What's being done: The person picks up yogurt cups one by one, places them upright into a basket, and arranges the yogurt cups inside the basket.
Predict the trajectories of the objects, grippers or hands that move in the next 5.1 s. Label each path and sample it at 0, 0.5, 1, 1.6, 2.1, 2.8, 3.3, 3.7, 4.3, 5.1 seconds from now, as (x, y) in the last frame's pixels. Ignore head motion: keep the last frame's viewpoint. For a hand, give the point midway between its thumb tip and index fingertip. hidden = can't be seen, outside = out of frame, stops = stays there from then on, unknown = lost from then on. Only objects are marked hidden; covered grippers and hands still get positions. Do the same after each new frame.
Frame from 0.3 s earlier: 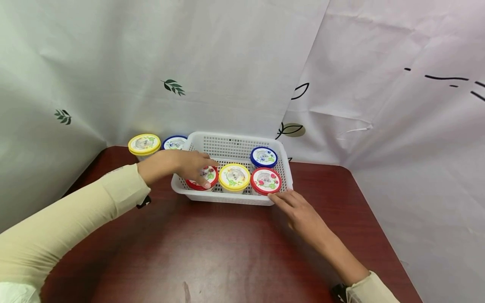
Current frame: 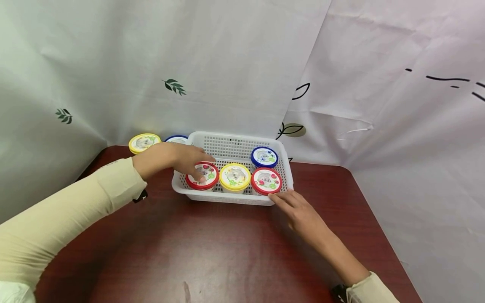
yellow-lidded yogurt cup: (145, 146) (145, 146) (145, 146) (145, 146) (145, 146) (148, 150) (146, 152) (145, 153) (142, 156) (142, 157)
left hand: (204, 174) (192, 164) (174, 152) (159, 143) (154, 142) (150, 147) (147, 148) (146, 151) (144, 153) (145, 155)

